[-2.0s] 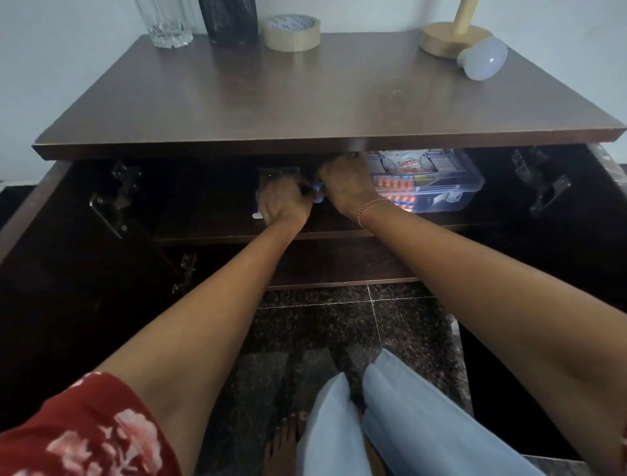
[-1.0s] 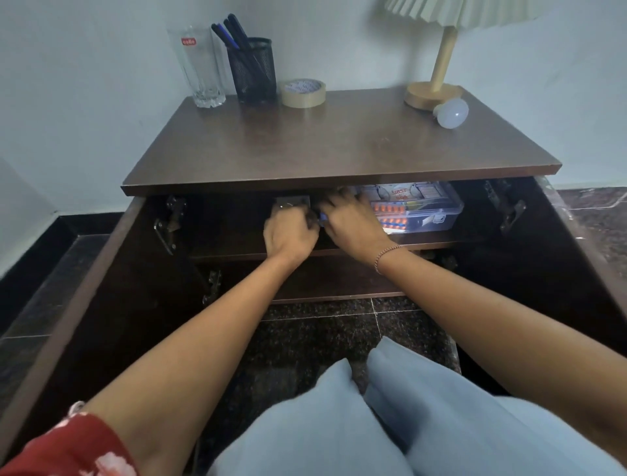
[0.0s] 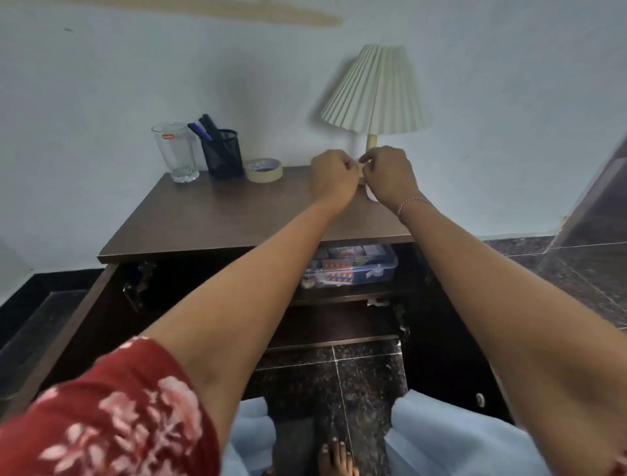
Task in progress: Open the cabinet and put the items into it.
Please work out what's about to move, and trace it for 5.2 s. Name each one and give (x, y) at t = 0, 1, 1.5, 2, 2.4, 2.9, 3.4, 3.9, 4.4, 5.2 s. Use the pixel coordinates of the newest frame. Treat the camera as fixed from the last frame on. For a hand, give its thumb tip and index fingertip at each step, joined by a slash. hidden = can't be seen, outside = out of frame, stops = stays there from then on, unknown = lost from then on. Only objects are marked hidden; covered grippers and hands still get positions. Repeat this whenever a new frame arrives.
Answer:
white light bulb: (371, 192) (370, 191) (319, 176) (248, 196) (208, 250) (220, 292) (217, 281) (231, 270) (235, 269) (237, 270)
left hand: (346, 162)/(351, 169) (361, 181)/(363, 186) (314, 173)/(308, 173) (240, 194)/(236, 190) (197, 249)/(196, 243) (212, 289)/(210, 285) (217, 284)/(209, 276) (232, 274)/(224, 268) (237, 274)/(230, 267) (220, 266)/(220, 261)
right hand: (372, 161)/(365, 159) (376, 189)/(375, 188) (325, 173)/(328, 175) (252, 195)/(257, 191) (216, 248)/(215, 240) (225, 292)/(227, 280) (222, 295)/(221, 274) (238, 289)/(236, 266) (235, 285)/(236, 266) (234, 290)/(233, 262)

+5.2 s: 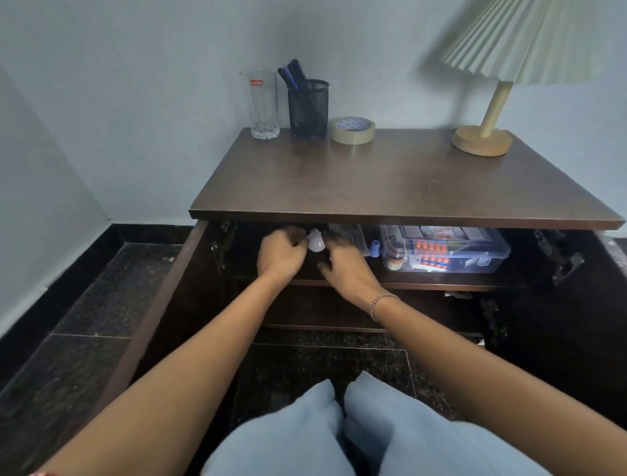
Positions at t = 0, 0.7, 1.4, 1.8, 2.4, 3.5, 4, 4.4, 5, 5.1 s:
beige tape roll: (352, 130) (352, 130) (352, 130) (352, 130) (354, 130) (334, 114) (287, 183) (277, 224) (279, 257) (280, 259)
left hand: (305, 234)/(303, 229) (316, 155)/(322, 165) (323, 124)/(326, 116) (339, 124)/(329, 120) (334, 129)/(333, 129) (307, 116)/(313, 103) (267, 190)/(255, 184) (255, 235)/(240, 222) (252, 264)/(245, 255) (254, 267)/(247, 257)
right hand: (320, 263)/(319, 232) (348, 191)/(335, 175) (389, 122)/(386, 110) (376, 135)/(384, 120) (374, 131)/(372, 128) (362, 122)/(353, 115) (308, 178)/(314, 169) (300, 228)/(306, 212) (301, 262)/(307, 248) (303, 265)/(306, 251)

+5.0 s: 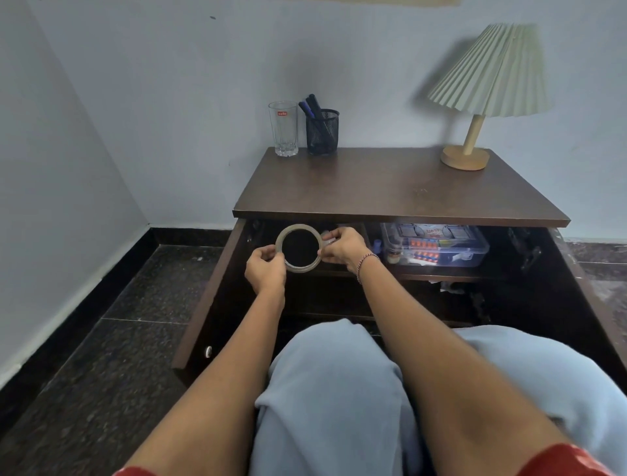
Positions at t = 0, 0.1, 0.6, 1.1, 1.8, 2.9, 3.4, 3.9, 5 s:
beige tape roll: (300, 247) (301, 250) (299, 259) (297, 254) (296, 240) (295, 229) (300, 238) stops
brown wooden cabinet door: (218, 304) (218, 304) (218, 304) (218, 304) (218, 304) (218, 304) (218, 304) (218, 304) (250, 347)
brown wooden cabinet door: (558, 299) (558, 299) (558, 299) (558, 299) (558, 299) (558, 299) (558, 299) (558, 299) (522, 325)
left hand: (279, 253)/(273, 246) (280, 255)/(274, 248) (281, 261)/(279, 261) (291, 270)/(282, 248) (304, 269)/(288, 244) (298, 252)/(292, 226) (294, 237)/(290, 205) (259, 254)/(242, 211) (250, 267)/(240, 227)
right hand: (317, 252)/(321, 240) (318, 255)/(320, 245) (309, 265)/(315, 253) (310, 262)/(308, 238) (307, 265)/(305, 242) (309, 256)/(300, 228) (343, 232)/(319, 204) (479, 243)/(490, 199) (547, 289)/(550, 248)

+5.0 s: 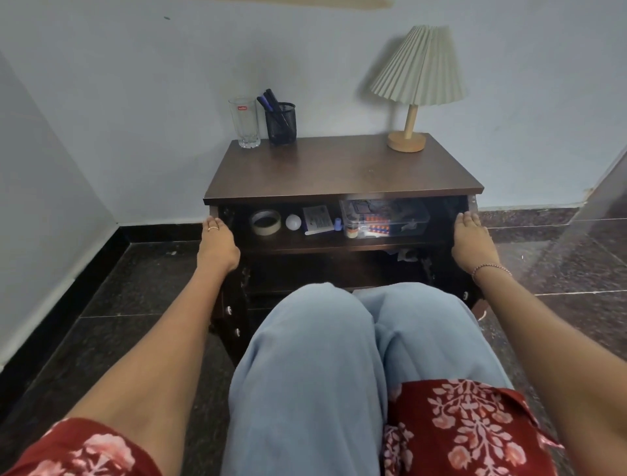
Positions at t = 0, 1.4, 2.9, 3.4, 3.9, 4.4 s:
brown wooden cabinet door: (228, 294) (270, 257) (275, 241) stops
brown wooden cabinet door: (460, 280) (416, 261) (404, 238) stops
left hand: (224, 246)/(212, 212) (300, 222)/(285, 252) (326, 228)/(329, 233) (327, 229)/(332, 233) (328, 229)/(332, 234) (324, 228)/(323, 227)
right hand: (464, 242)/(466, 210) (402, 220)/(422, 247) (358, 224)/(351, 231) (358, 223)/(351, 231) (358, 223)/(351, 230) (361, 224)/(361, 225)

